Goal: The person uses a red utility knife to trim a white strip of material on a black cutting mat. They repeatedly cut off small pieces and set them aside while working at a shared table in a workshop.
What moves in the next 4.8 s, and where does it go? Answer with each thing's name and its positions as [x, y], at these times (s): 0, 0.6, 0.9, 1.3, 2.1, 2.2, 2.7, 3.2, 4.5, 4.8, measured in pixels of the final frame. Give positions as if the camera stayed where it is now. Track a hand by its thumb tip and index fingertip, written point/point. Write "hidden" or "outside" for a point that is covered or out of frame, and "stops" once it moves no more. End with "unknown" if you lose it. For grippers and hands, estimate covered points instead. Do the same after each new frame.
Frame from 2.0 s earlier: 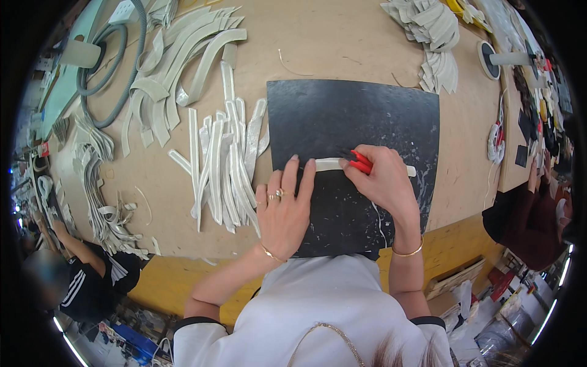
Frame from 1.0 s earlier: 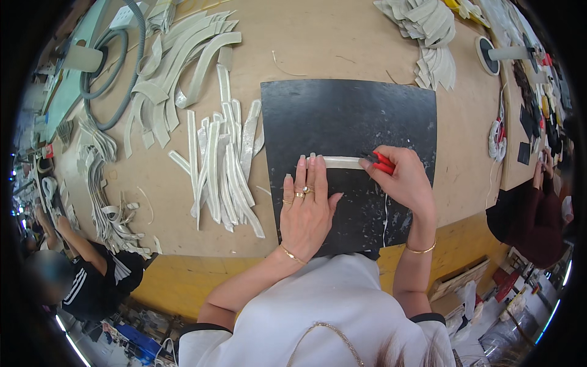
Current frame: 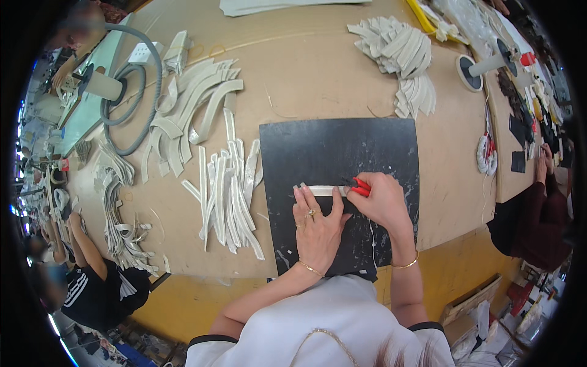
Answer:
red-handled snips: [359, 186] [333, 188] [322, 182] [389, 197] [392, 197] [392, 197] [394, 197] [389, 194] [379, 198] [395, 192]
white material strip: [342, 191] [320, 187] [318, 187] [327, 189] stops
thin white tape: [373, 239] [359, 240] [355, 241] [386, 234] [390, 236] [390, 235] [391, 238] [392, 235] [386, 249] [395, 233]
left hand: [343, 215]/[335, 187] [324, 215]/[309, 184] [324, 214]/[309, 186] [326, 214]/[308, 184] [338, 223]/[326, 188] [340, 221]/[327, 188] [345, 221]/[328, 186] [349, 222]/[334, 188] [365, 229]/[366, 197] [366, 226]/[367, 193]
right hand: [352, 190]/[364, 196] [327, 191]/[339, 195] [318, 188]/[333, 192] [371, 196]/[388, 205] [378, 196]/[395, 205] [378, 195]/[395, 205] [379, 197]/[394, 205] [379, 194]/[394, 200] [376, 204]/[385, 202] [384, 194]/[396, 196]

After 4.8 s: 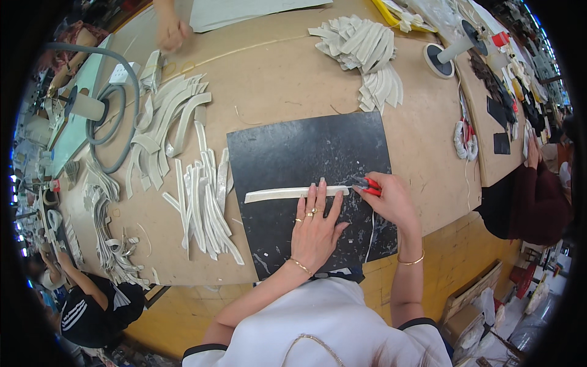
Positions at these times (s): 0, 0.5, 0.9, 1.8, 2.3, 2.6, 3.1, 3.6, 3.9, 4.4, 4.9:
red-handled snips: [369, 186] [366, 186] [364, 192] [350, 222] [351, 219] [421, 216] [330, 142] [317, 153] [314, 158] [320, 181] [315, 186]
white material strip: [297, 192] [297, 193] [297, 193] [294, 192] [295, 189] [292, 188] [288, 186] [315, 208] stops
thin white tape: [372, 228] [371, 231] [371, 236] hidden hidden [364, 185] [344, 187] [346, 210] [348, 213] [298, 173] [375, 237]
left hand: [344, 224]/[340, 191] [342, 220]/[336, 189] [328, 212]/[338, 187] [314, 208]/[336, 185] [318, 203]/[343, 184] [304, 183]/[312, 156] [287, 167]/[289, 141] [297, 191]/[292, 170] [292, 184]/[290, 166] [287, 189]/[288, 171] [281, 193]/[286, 173]
right hand: [357, 190]/[371, 191] [358, 191]/[371, 193] [359, 195]/[364, 188] [356, 211]/[349, 193] [356, 219]/[349, 193] [404, 221]/[406, 197] [318, 143]/[329, 133] [297, 154]/[314, 163] [298, 159]/[315, 170] [304, 176]/[319, 184] [303, 188]/[315, 196]

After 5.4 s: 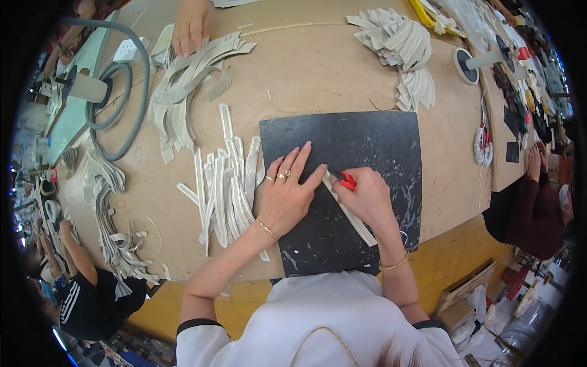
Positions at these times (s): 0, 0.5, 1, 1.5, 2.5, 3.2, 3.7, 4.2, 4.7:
red-handled snips: [346, 181] [341, 174] [339, 191] [354, 199] [338, 193] [330, 194] [390, 225] [383, 225] [379, 225]
white material strip: [348, 210] [348, 210] [334, 208] [334, 207] [315, 196] [314, 196] [332, 206] stops
thin white tape: [405, 236] [405, 236] [309, 189] [320, 192] [349, 231] [352, 236] [383, 250] [383, 255] [381, 258]
left hand: [308, 187]/[324, 166] [308, 193]/[323, 166] [306, 220]/[301, 190] [296, 220]/[305, 193] [303, 219]/[310, 191] [293, 220]/[300, 185] [294, 222]/[300, 185] [296, 225]/[315, 194] [313, 231]/[326, 197]
right hand: [336, 183]/[346, 192] [331, 178]/[343, 185] [322, 195]/[342, 200] [336, 202]/[354, 207] [310, 192]/[330, 209] [316, 195]/[326, 209] [372, 221]/[372, 228] [368, 223]/[372, 228] [364, 222]/[374, 229]

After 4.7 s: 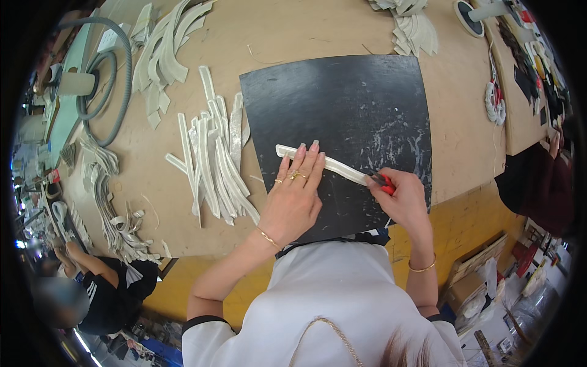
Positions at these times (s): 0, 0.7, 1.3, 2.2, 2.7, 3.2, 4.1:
red-handled snips: [384, 184] [394, 184] [396, 183] [401, 179] [402, 186] [405, 175] [442, 166]
thin white tape: [388, 222] [392, 220] [394, 220] [403, 214] [404, 218] [404, 212] [406, 162]
left hand: [311, 193]/[322, 153] [314, 196]/[333, 161] [335, 204]/[347, 165] [344, 206]/[356, 169] [349, 206]/[357, 165] [352, 206]/[361, 166] [353, 195]/[374, 161]
right hand: [367, 181]/[380, 189] [380, 184]/[388, 189] [382, 181]/[391, 188] [392, 184]/[403, 186] [393, 182]/[402, 182] [397, 181]/[403, 176] [428, 164]/[437, 165]

